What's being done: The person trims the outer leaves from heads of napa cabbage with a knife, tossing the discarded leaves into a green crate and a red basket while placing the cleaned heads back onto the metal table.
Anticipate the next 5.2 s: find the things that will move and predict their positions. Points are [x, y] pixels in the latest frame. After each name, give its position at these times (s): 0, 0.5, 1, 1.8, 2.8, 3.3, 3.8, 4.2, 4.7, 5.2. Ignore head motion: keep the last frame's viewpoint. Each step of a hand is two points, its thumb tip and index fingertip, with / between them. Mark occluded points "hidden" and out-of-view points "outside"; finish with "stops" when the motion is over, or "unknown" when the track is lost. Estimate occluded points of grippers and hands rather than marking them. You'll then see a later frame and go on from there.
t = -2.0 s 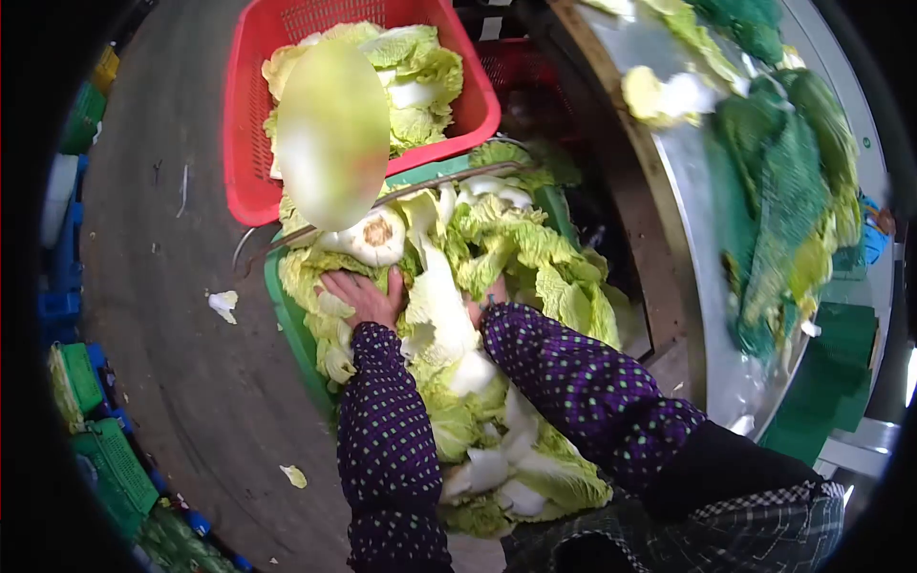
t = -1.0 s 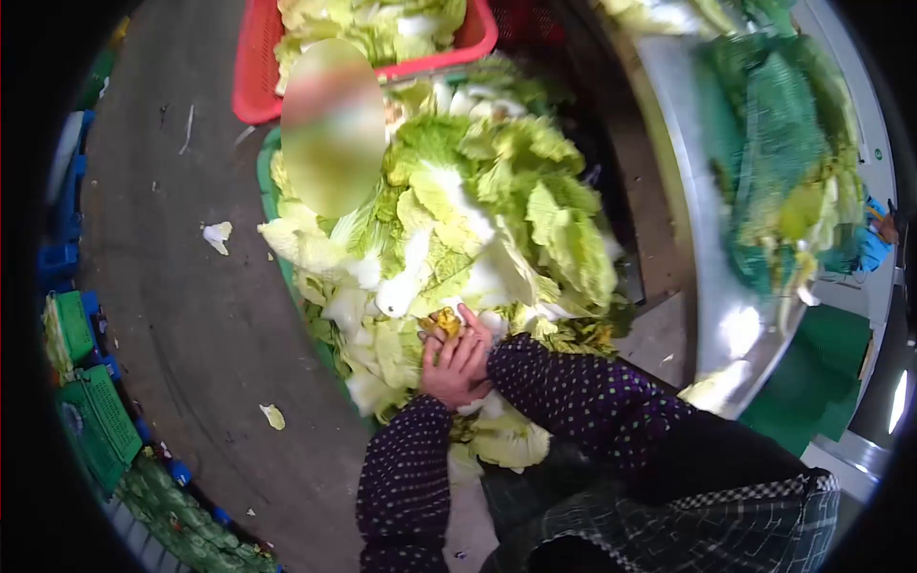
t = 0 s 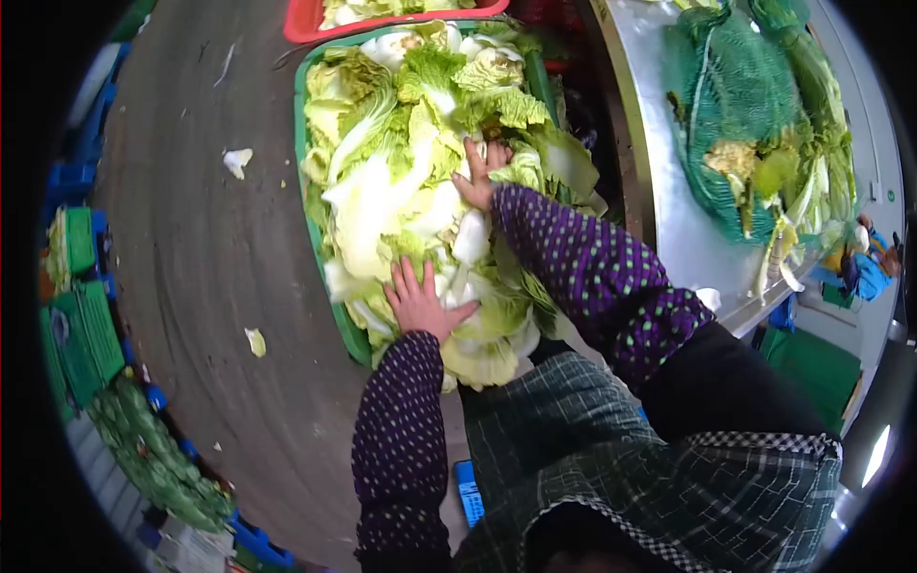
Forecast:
knife: hidden hidden hidden hidden [785, 267] [791, 247] [790, 244] [785, 266] [795, 135] [813, 232]
napa cabbage head: hidden hidden hidden hidden [810, 133] [765, 93] [750, 93] [812, 183] [789, 225] [805, 297]
left hand: [474, 305]/[424, 261] [422, 438]/[414, 439] [464, 483]/[464, 480] [433, 462]/[425, 459] [782, 216]/[770, 194] [764, 31]/outside [765, 53]/[733, 14] [784, 118]/[781, 112] [763, 176]/[711, 134] [732, 315]/[779, 225]
right hand: [454, 177]/[472, 139] [498, 278]/[485, 235] [618, 395]/[611, 366] [658, 347]/[689, 291] [785, 284]/[781, 279] [786, 275]/[779, 277] [784, 273]/[777, 274] [784, 276]/[781, 276] [798, 187]/[770, 185] [805, 281]/[805, 260]

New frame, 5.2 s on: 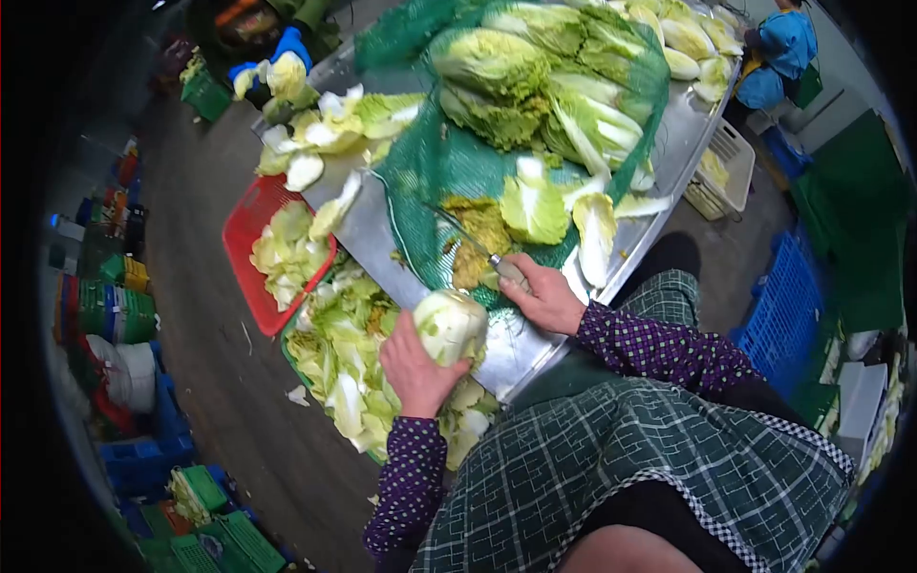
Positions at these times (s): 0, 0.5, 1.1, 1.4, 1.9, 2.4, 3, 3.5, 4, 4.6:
knife: [480, 248] [452, 310] [450, 310] [445, 306] [455, 295] [451, 230] [416, 263] [447, 271] [461, 276] [419, 277]
napa cabbage head: [449, 331] [434, 319] [430, 299] [426, 294] [426, 317] [412, 284] [421, 303] [470, 322] [471, 323] [420, 307]
cabbage stem end: hidden hidden hidden hidden [432, 276] [408, 221] [458, 148] stops
left hand: [458, 360]/[407, 312] [449, 351]/[390, 313] [444, 346]/[394, 304] [441, 343]/[394, 300] [440, 355]/[384, 320] [384, 297]/[372, 293] [408, 322]/[391, 317] [437, 338]/[431, 344] [474, 331]/[420, 321] [407, 318]/[393, 318]
right hand: [502, 287]/[507, 263] [498, 326]/[492, 310] [499, 327]/[486, 309] [491, 321]/[482, 306] [469, 317]/[450, 300] [441, 241]/[432, 216] [437, 302]/[428, 273] [469, 306]/[459, 275] [478, 304]/[475, 292] [442, 317]/[437, 289]

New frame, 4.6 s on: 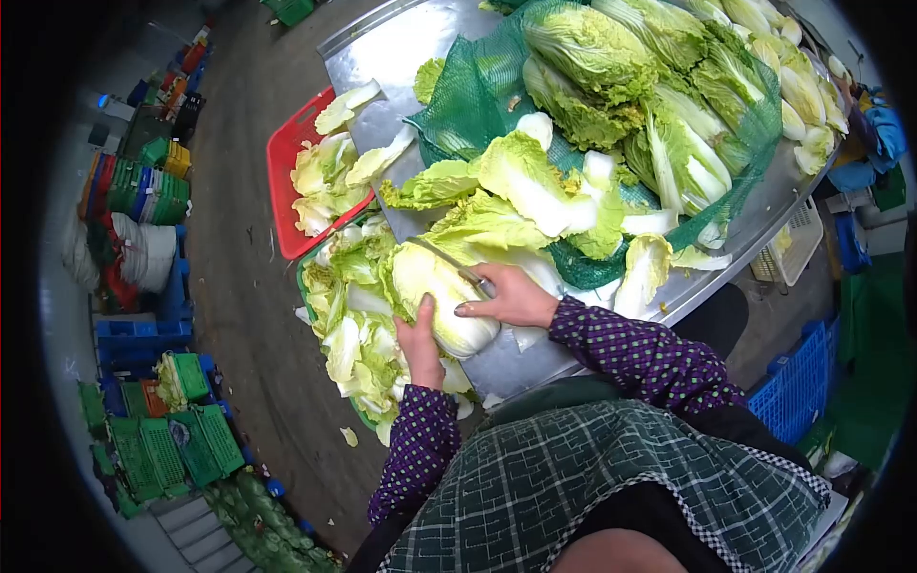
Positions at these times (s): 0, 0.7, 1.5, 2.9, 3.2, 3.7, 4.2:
knife: [451, 262] [449, 254] [468, 257] [480, 264] [478, 261] [485, 265] [441, 295]
napa cabbage head: [441, 298] [444, 296] [444, 298] [456, 301] [457, 295] [452, 304] [416, 325]
left hand: [426, 300]/[413, 291] [447, 303]/[423, 294] [454, 306]/[412, 297] [473, 319]/[444, 297] [476, 305]/[437, 302] [466, 311]/[439, 298] [384, 365]/[398, 309]
right hand: [462, 313]/[467, 278] [473, 292]/[482, 280] [478, 289]/[483, 280] [487, 313]/[491, 294] [490, 299]/[503, 284] [492, 314]/[507, 297] [450, 367]/[451, 306]

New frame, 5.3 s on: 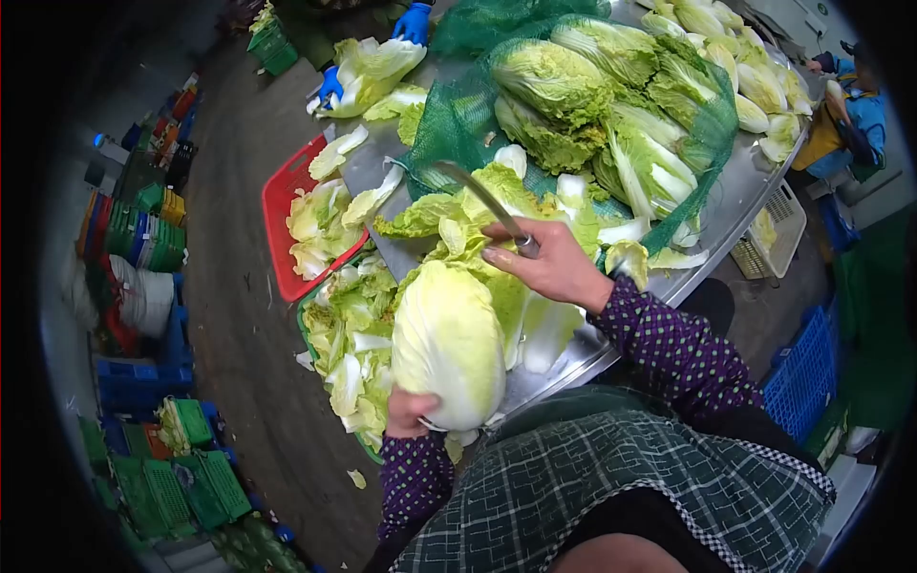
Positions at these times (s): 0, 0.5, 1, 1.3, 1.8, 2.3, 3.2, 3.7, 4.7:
knife: [490, 205] [504, 297] [510, 318] [561, 258] [589, 232] [613, 209] [568, 52] [534, 215] [451, 306]
napa cabbage head: [447, 347] [453, 353] [475, 383] [508, 336] [767, 159] hidden hidden hidden hidden
napa cabbage head: [552, 83] [552, 83] [552, 83] [552, 83] [552, 83] [552, 83] [516, 105] [451, 290] [434, 331]
bunch of loose cabbage leaves: [480, 232] [480, 232] [480, 232] [480, 232] [499, 239] [446, 275] [358, 335] stops
left hand: [434, 398]/[438, 323] [428, 368]/[443, 313] [480, 417]/[453, 337] [518, 351]/[480, 289] [589, 291]/[582, 264] [515, 338]/[505, 300] [493, 88]/[494, 97] [434, 314]/[419, 262] [424, 352]/[412, 315]
right hand: [491, 255]/[493, 232] [502, 310]/[482, 274] [560, 301]/[526, 278] [571, 308]/[555, 275] [800, 177]/[782, 153] [600, 237]/[602, 213] [553, 67]/[568, 87] [532, 247]/[534, 231] [489, 330]/[486, 313]

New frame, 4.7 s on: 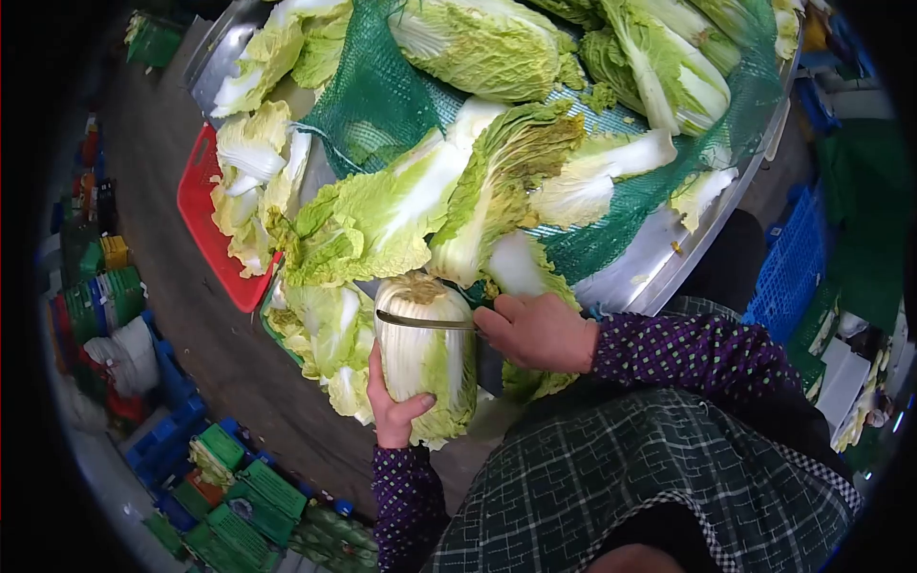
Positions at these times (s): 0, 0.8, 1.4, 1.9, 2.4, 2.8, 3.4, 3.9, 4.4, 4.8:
knife: [437, 324] [436, 273] [497, 305] [485, 243] [554, 336] [502, 276] [532, 276] [514, 291] [496, 242] [536, 190]
napa cabbage head: [426, 354] [438, 354] [466, 346] [486, 356] [513, 391] [499, 380] [508, 324] [493, 337] [481, 309] [454, 299]
cabbage stem end: hidden [426, 261] [441, 267] [387, 168] [387, 168] [387, 168] hidden hidden hidden hidden
left hand: [426, 397]/[389, 333] [444, 378]/[396, 336] [450, 397]/[399, 345] [488, 406]/[417, 365] [438, 382]/[428, 369] [411, 322]/[396, 324] [479, 354]/[430, 357] [477, 361]/[416, 333] [481, 347]/[416, 316] [418, 344]/[382, 315]
right hand: [497, 341]/[487, 322] [482, 293]/[477, 274] [534, 325]/[488, 290] [506, 300]/[496, 251] [524, 370]/[524, 315] [493, 298]/[489, 256] [516, 298]/[513, 255] [531, 350]/[527, 288] [527, 323]/[519, 263] [561, 251]/[558, 212]

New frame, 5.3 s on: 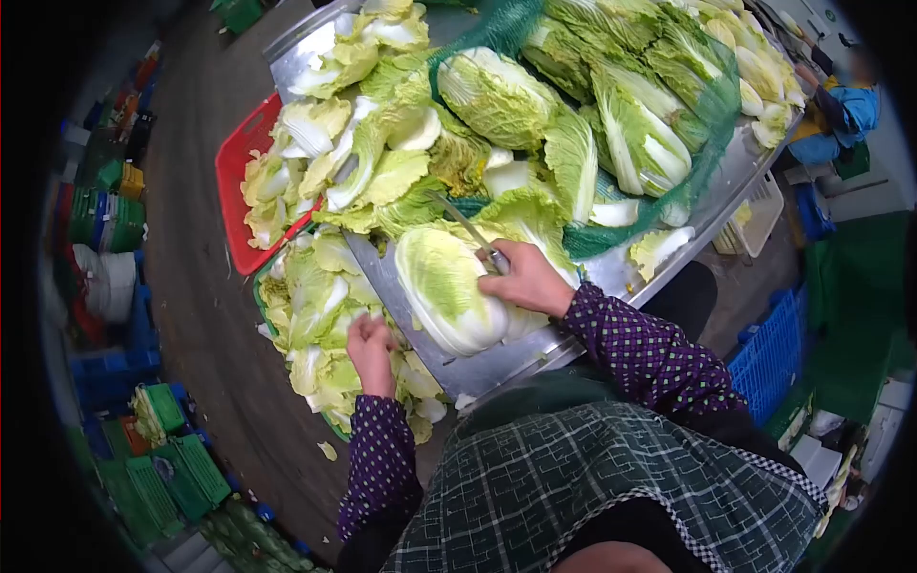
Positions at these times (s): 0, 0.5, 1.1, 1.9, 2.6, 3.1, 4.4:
knife: [477, 238] [481, 269] [451, 282] [430, 262] [423, 265] stops
napa cabbage head: [450, 291] [454, 309] [410, 285] [404, 295] stops
left hand: [386, 327]/[368, 313] [449, 346]/[450, 255] [429, 318]/[380, 290] [409, 273]/[385, 278] [405, 277]/[383, 282] stops
right hand: [482, 284]/[483, 259] [477, 287]/[473, 267] [480, 315]/[481, 301] [470, 288]/[468, 276] [467, 297]/[465, 284] [463, 287]/[462, 274] [472, 292]/[466, 274]

